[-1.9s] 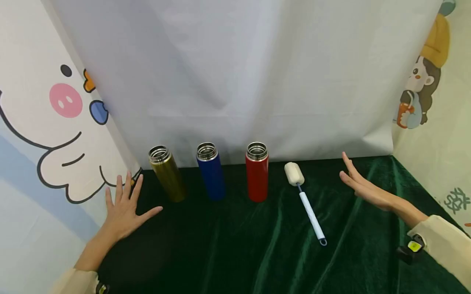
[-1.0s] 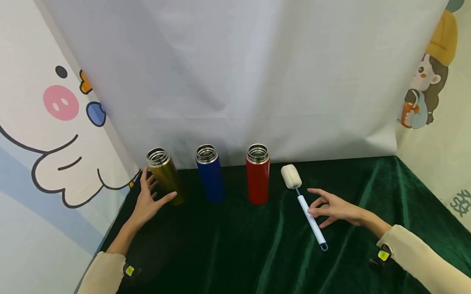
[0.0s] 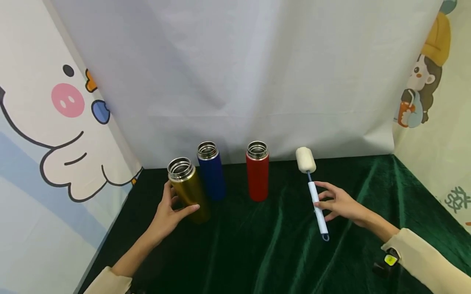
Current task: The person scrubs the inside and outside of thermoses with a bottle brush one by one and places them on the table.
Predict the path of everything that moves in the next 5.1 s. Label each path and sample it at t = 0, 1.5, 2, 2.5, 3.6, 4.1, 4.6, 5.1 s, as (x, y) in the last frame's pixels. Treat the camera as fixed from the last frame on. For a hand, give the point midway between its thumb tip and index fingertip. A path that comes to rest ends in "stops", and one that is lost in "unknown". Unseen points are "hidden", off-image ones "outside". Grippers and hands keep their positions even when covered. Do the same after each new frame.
gold thermos: (189, 192) (255, 205) stops
sponge bottle brush with light blue handle: (313, 191) (352, 165) (336, 154) (307, 136) (256, 153) (257, 166) (255, 180) (257, 182)
left hand: (188, 188) (250, 200) (251, 198) (250, 194) stops
right hand: (308, 189) (348, 158) (344, 140) (326, 108) (254, 122) (255, 139) (249, 158) (249, 169)

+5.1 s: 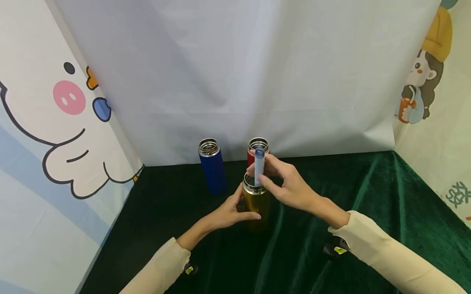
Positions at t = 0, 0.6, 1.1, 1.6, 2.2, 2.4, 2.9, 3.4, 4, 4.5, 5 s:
gold thermos: (257, 203) (257, 203) (260, 197) (251, 204) (250, 204) (249, 206) (252, 205) (247, 204) stops
sponge bottle brush with light blue handle: (259, 178) (263, 170) (283, 165) (287, 184) (278, 186) (284, 182) (276, 191) (282, 182) (294, 176) (272, 194) (291, 176)
left hand: (251, 189) (252, 192) (253, 198) (245, 207) (243, 208) (242, 210) (245, 209) (241, 209) stops
right hand: (251, 165) (264, 139) (294, 134) (308, 162) (293, 163) (305, 159) (280, 181) (303, 158) (312, 152) (279, 183) (311, 150)

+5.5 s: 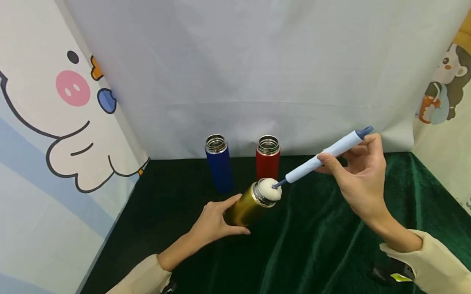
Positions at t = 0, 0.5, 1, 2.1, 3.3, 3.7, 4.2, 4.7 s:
sponge bottle brush with light blue handle: (303, 170) (283, 184) (282, 187) (278, 196) (299, 182) (288, 185) (318, 176) (308, 184)
right hand: (324, 149) (296, 169) (297, 159) (282, 180) (309, 166) (304, 167) (340, 152) (332, 163)

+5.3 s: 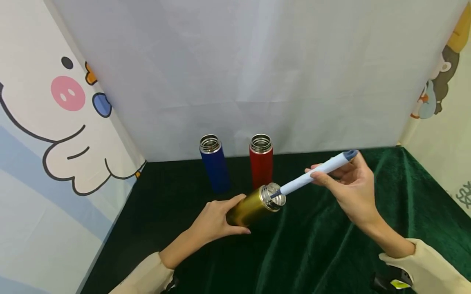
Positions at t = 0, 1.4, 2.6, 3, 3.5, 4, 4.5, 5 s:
gold thermos: (255, 206) (248, 199) (263, 211) (259, 204) (257, 206) (251, 203) (247, 213) (238, 202)
sponge bottle brush with light blue handle: (294, 185) (370, 157) (345, 165) (359, 182) (355, 190) (340, 187) (306, 188) (307, 217)
left hand: (246, 211) (240, 207) (250, 213) (248, 209) (246, 209) (245, 213) (243, 206) (235, 200)
right hand: (309, 171) (381, 143) (359, 153) (370, 165) (370, 173) (361, 173) (326, 180) (317, 194)

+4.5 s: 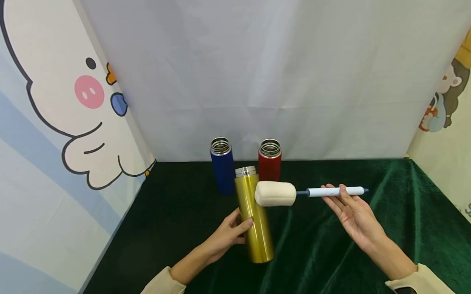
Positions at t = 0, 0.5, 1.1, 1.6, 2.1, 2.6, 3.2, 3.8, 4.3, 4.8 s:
gold thermos: (254, 215) (245, 204) (254, 219) (251, 209) (253, 214) (253, 213) (249, 206) (257, 218) (251, 206) (253, 215)
sponge bottle brush with light blue handle: (313, 193) (313, 222) (301, 177) (301, 213) (295, 205) (295, 195) (307, 220) (294, 183) (308, 222) (296, 202)
left hand: (249, 208) (242, 202) (249, 211) (244, 203) (246, 205) (245, 205) (243, 199) (252, 213) (243, 200) (248, 209)
right hand: (333, 185) (323, 199) (315, 175) (310, 195) (303, 184) (307, 186) (310, 196) (310, 179) (313, 195) (305, 183)

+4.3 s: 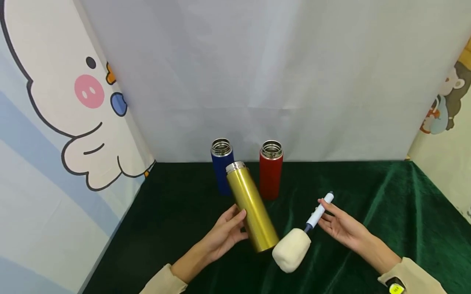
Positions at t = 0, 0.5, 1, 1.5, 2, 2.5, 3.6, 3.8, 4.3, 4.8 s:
gold thermos: (252, 207) (254, 217) (256, 216) (253, 210) (258, 222) (249, 209) (255, 212) (251, 210) (258, 218) (260, 218)
sponge bottle brush with light blue handle: (310, 225) (298, 204) (302, 205) (313, 225) (294, 183) (308, 221) (302, 214) (309, 228) (297, 199) (295, 190)
left hand: (244, 202) (249, 211) (248, 209) (244, 201) (250, 212) (245, 205) (246, 205) (243, 203) (249, 211) (248, 210)
right hand: (314, 198) (307, 185) (313, 193) (315, 197) (309, 181) (313, 200) (312, 198) (312, 202) (308, 185) (308, 184)

